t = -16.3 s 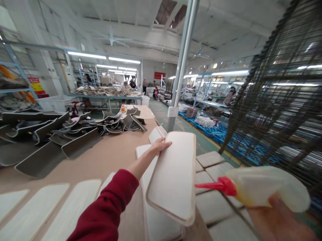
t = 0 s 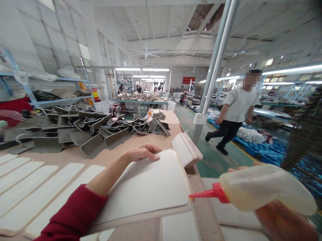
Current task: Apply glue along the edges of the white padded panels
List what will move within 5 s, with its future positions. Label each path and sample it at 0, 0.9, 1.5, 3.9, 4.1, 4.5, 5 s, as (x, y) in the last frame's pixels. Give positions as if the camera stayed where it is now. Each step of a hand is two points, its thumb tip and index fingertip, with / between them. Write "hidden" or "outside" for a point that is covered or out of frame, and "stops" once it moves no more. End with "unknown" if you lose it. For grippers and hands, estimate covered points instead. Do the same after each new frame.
glue squeeze bottle with red nozzle: (259, 188) (247, 183) (243, 169) (214, 128) (231, 132) (241, 139) (249, 141)
white padded panel: (146, 189) (148, 187) (152, 189) (177, 188) (176, 186) (175, 182) (177, 183)
left hand: (161, 161)/(169, 158) (156, 153)/(161, 146) (157, 151)/(158, 148) (170, 154)/(169, 152) unknown
right hand: (263, 190)/(259, 169) (246, 184)/(266, 170) (241, 172)/(257, 157) (216, 130)/(217, 111) (232, 132)/(235, 120) (247, 139)/(250, 132) (253, 140)/(257, 132)

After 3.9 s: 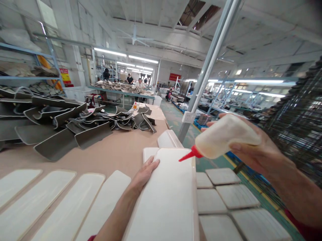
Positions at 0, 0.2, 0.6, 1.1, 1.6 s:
glue squeeze bottle with red nozzle: (224, 137) (237, 141) (243, 148) (255, 152) (258, 158)
white padded panel: (166, 201) (166, 198) (164, 193) (167, 195) (167, 198)
right hand: (231, 141)/(227, 115) (241, 142)/(240, 127) (251, 149)/(253, 140) (264, 153)/(264, 142) (263, 157)/(264, 144)

